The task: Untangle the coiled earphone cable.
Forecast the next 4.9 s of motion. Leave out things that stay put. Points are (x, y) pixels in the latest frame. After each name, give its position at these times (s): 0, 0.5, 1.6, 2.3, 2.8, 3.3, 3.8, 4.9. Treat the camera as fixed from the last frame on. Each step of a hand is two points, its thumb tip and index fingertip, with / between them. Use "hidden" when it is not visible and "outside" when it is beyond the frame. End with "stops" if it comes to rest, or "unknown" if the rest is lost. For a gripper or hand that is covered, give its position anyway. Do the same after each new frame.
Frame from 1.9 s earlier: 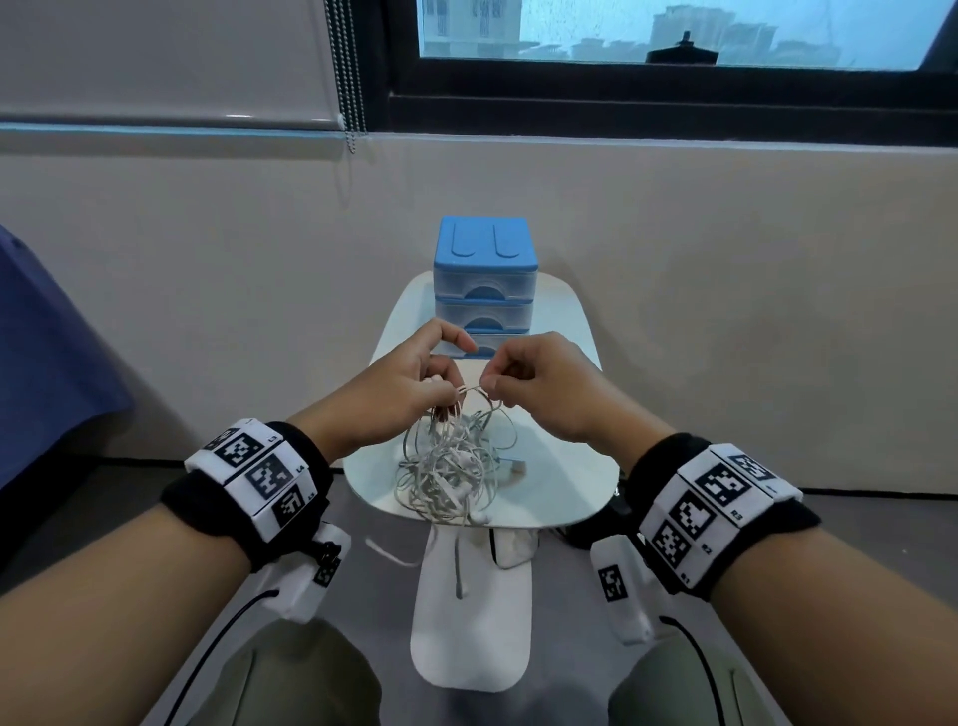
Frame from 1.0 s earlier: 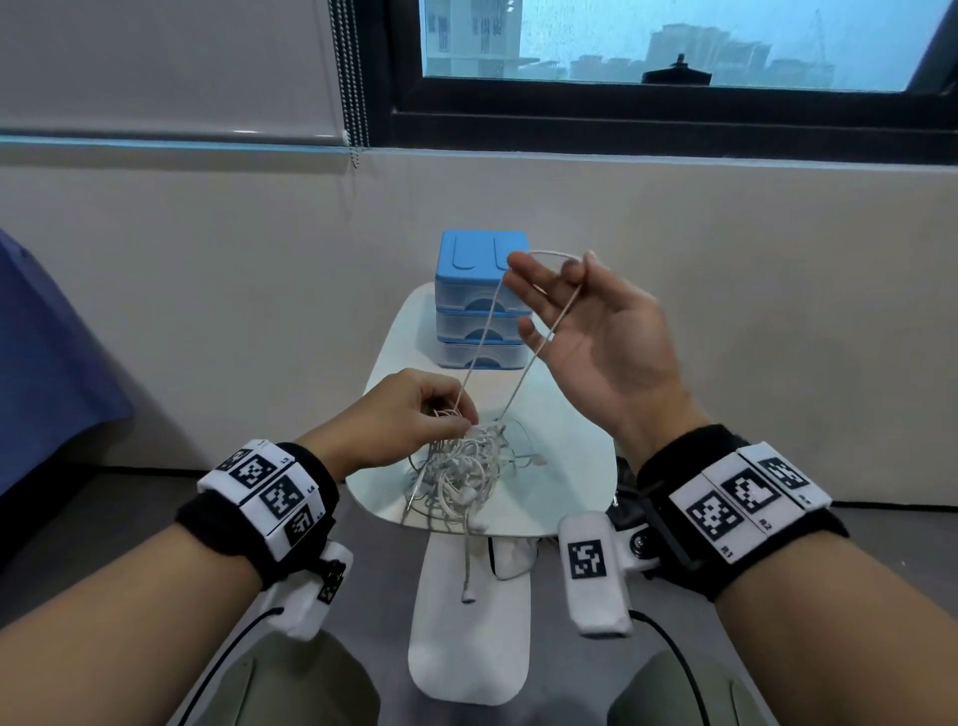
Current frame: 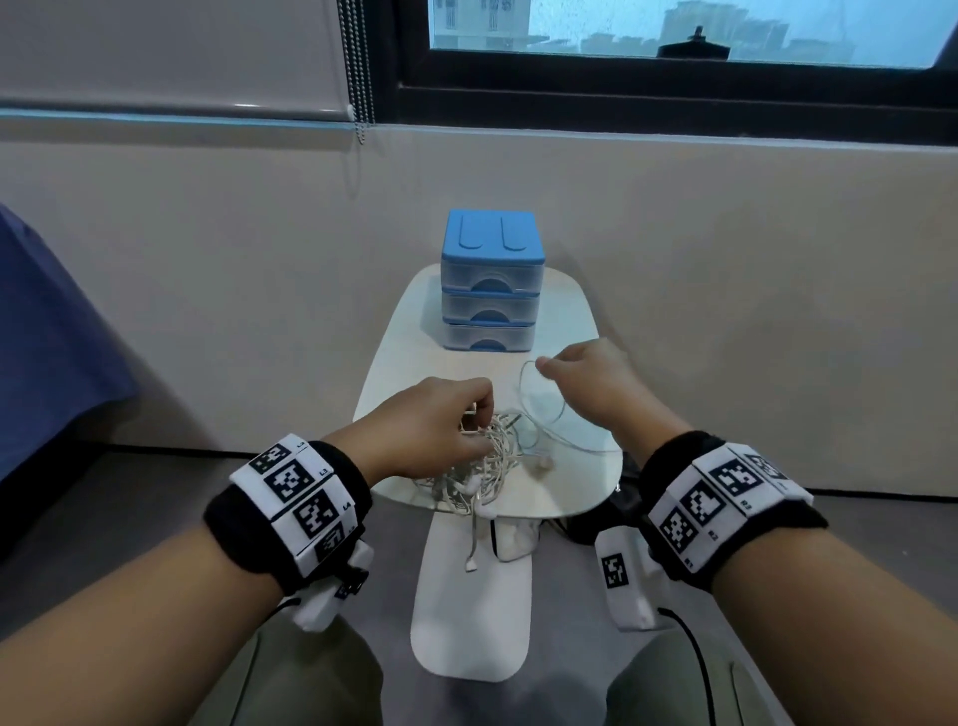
left hand: (491, 443)/(480, 428) (479, 433)/(483, 425) (487, 400)/(478, 412) (485, 389)/(481, 399) (487, 398)/(476, 402) (479, 399)/(473, 407) (484, 404)/(482, 385) (479, 454)/(484, 435)
right hand: (536, 357)/(541, 375) (487, 448)/(501, 438) (515, 370)/(513, 382) (517, 300)/(538, 323) (493, 337)/(495, 353) (592, 204)/(576, 238) (497, 390)/(505, 410) (527, 462)/(528, 445)

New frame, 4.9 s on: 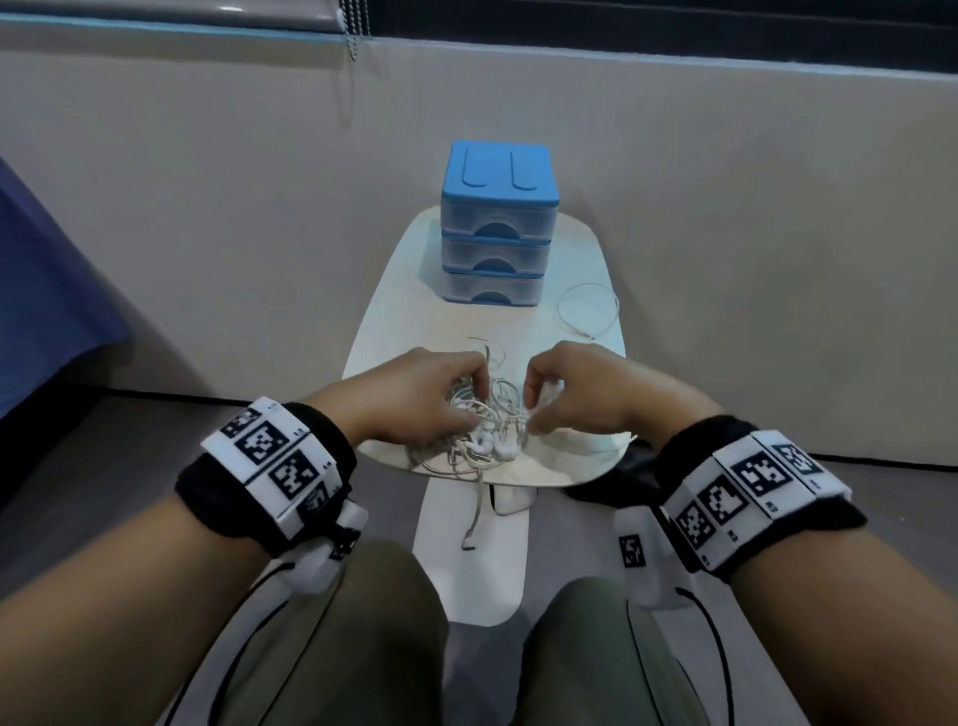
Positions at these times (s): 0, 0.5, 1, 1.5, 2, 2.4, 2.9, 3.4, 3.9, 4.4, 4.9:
tangled white earphone cable: (486, 428) (485, 427) (470, 428) (477, 426) (481, 429) (469, 431) (478, 429) (473, 430) (480, 425) (479, 410) (473, 408)
left hand: (477, 418)/(484, 398) (489, 428)/(492, 405) (490, 400)/(479, 399) (490, 388)/(479, 390) (493, 394)/(480, 398) (493, 386)/(494, 390) (494, 387)/(480, 393) (493, 381)/(479, 388) (490, 375)/(473, 385) (471, 362)/(457, 373) (448, 365)/(441, 376)
right hand: (530, 428)/(532, 410) (531, 403)/(528, 405) (532, 414)/(537, 407) (522, 407)/(523, 402) (529, 410)/(532, 393) (513, 401)/(515, 394) (532, 381)/(529, 379) (506, 388)/(513, 400) (533, 344)/(534, 354) (545, 295)/(550, 292) (527, 396)/(527, 351)

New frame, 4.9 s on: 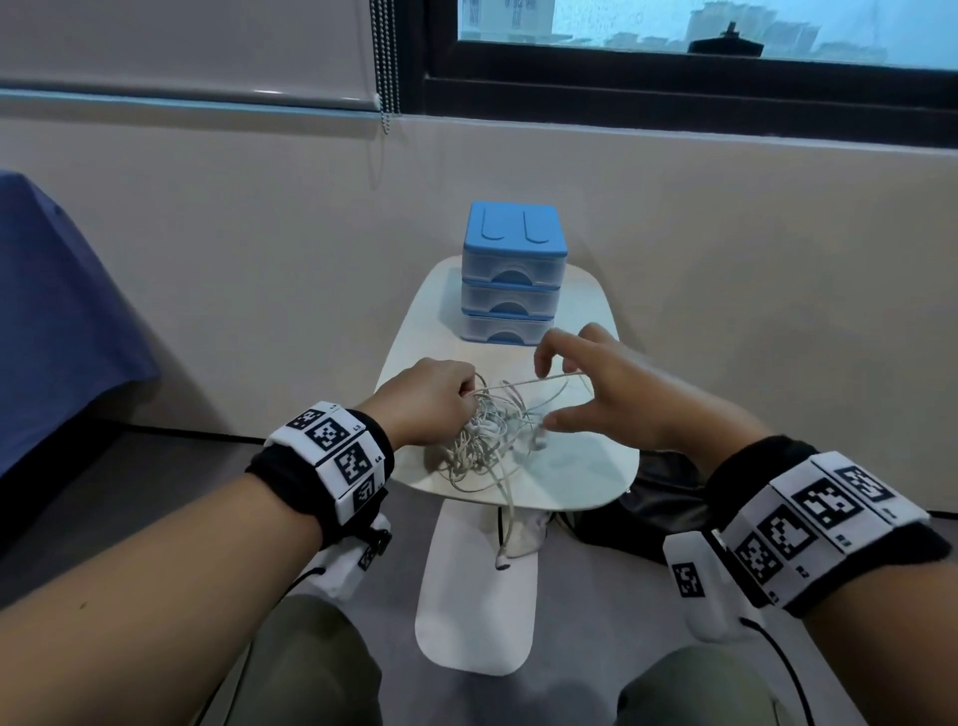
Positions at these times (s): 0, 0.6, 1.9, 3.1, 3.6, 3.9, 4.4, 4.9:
left hand: (467, 396)/(461, 406) (481, 378)/(474, 390) (510, 385)/(505, 389) (492, 396)/(496, 372) (497, 392)/(504, 368) (484, 370)/(490, 359) (464, 437)/(467, 414) (476, 407)/(472, 397)
right hand: (541, 422)/(541, 382) (516, 423)/(529, 430) (554, 272)/(577, 300) (627, 232)/(650, 268) (521, 377)/(515, 363) (519, 365)/(518, 380) (525, 367)/(529, 379) (543, 363)/(535, 373)

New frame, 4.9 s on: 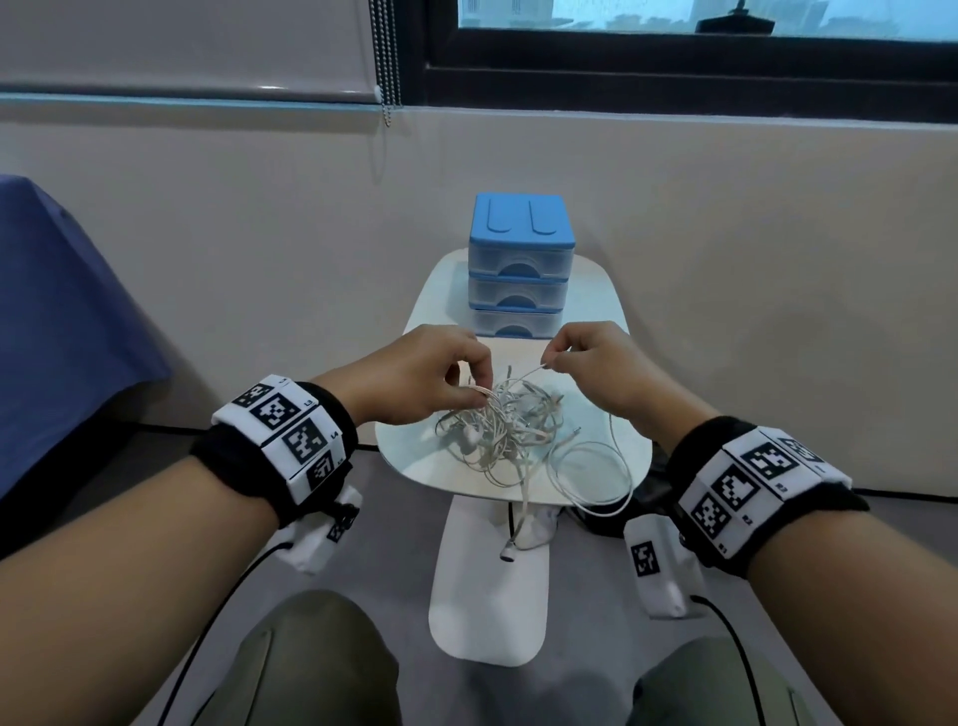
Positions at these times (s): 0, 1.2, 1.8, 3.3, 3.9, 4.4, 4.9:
tangled white earphone cable: (504, 425) (520, 433) (513, 429) (507, 387) (509, 389) (501, 383) (500, 387)
left hand: (487, 403)/(482, 393) (523, 396)/(516, 395) (529, 386)/(531, 369) (521, 328)/(524, 332) (530, 345)/(529, 348) (531, 324)/(525, 333) (526, 345)/(525, 344)
right hand: (553, 357)/(546, 368) (547, 364)/(533, 341) (524, 405)/(540, 415) (555, 264)/(567, 321) (606, 116)/(602, 153) (532, 330)/(555, 350) (648, 84)/(644, 115)

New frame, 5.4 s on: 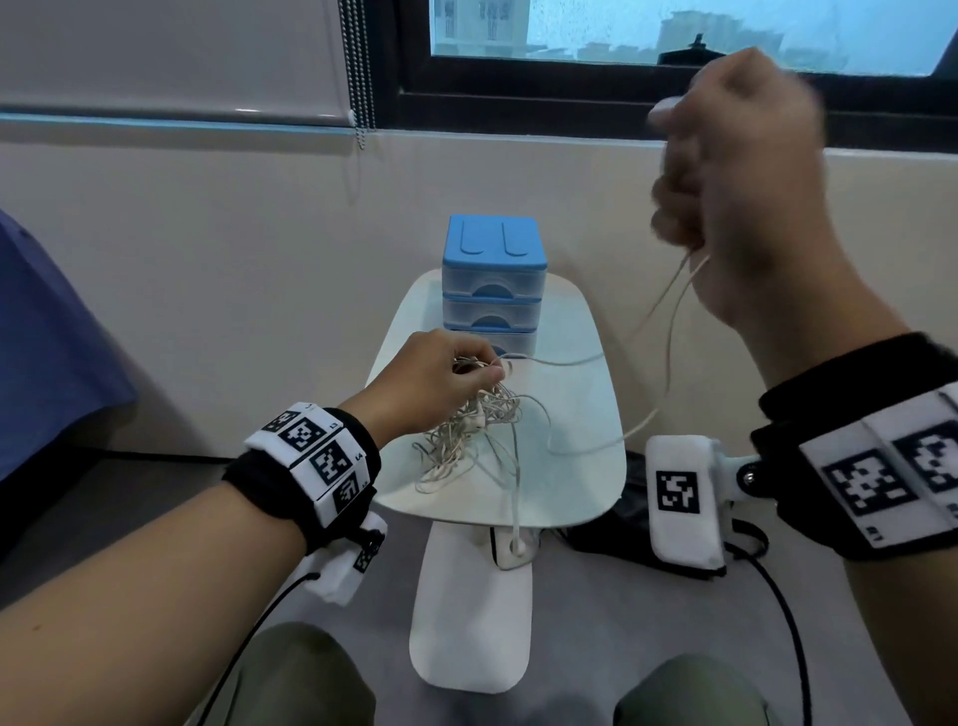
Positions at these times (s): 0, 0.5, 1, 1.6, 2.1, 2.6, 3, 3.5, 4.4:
tangled white earphone cable: (467, 424) (473, 433) (488, 448) (495, 455) (494, 466) (501, 484) (487, 485) stops
left hand: (503, 370)/(498, 382) (504, 387)/(504, 392) (499, 416)/(504, 407) (493, 433)/(489, 435) (495, 405)/(491, 435) (519, 440)/(522, 445) (503, 438)/(516, 451) (521, 454)/(524, 465) (518, 439)/(510, 443)
right hand: (663, 129)/(700, 130) (514, 309)/(535, 337) (634, 315)/(628, 333) (534, 450)/(541, 461) (534, 468)/(544, 471) (519, 463)/(540, 474) (548, 478)/(533, 464) (545, 478)/(546, 443) (519, 408)/(521, 390)

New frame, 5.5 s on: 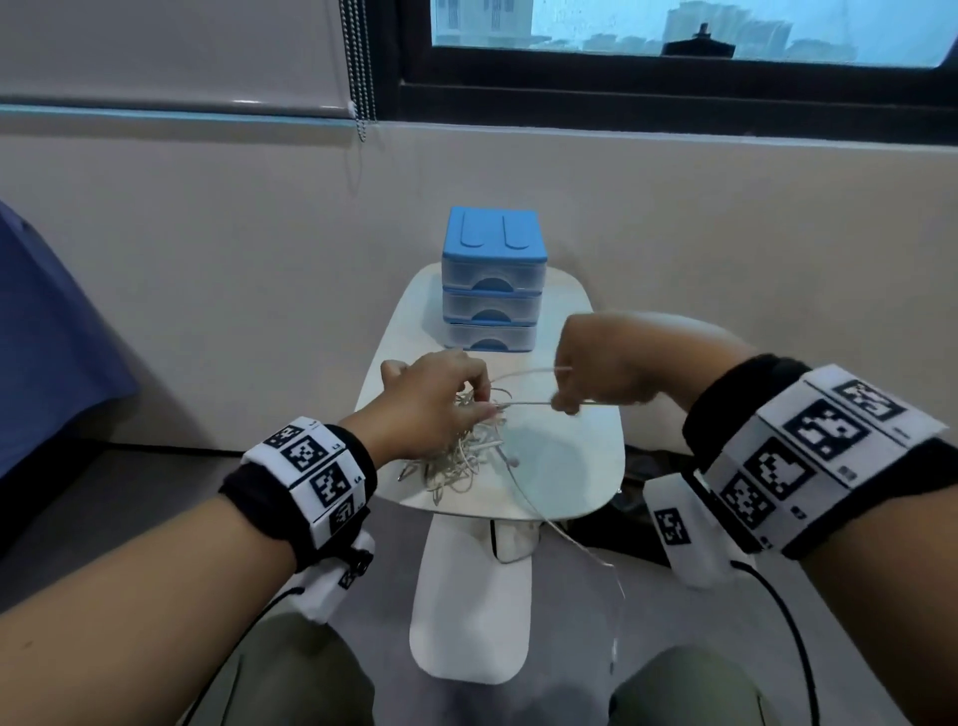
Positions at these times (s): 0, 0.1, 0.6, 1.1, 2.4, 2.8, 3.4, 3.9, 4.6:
tangled white earphone cable: (464, 457) (470, 455) (476, 468) (474, 469) (474, 465) (464, 476) (478, 464) (486, 454) (487, 461)
left hand: (498, 401)/(479, 404) (498, 410)/(479, 410) (490, 449)/(475, 444) (490, 459)/(479, 450) (486, 460)/(478, 446) (484, 459)/(476, 448) (498, 458)/(501, 421) (477, 423)/(479, 428) (477, 427)/(477, 439)
right hand: (550, 403)/(576, 398) (575, 388)/(589, 391) (600, 205)/(577, 242) (535, 314)/(532, 291) (606, 324)/(616, 308) (478, 407)/(460, 386) (530, 431)/(528, 428) (541, 418)/(541, 428) (531, 433)/(533, 438)

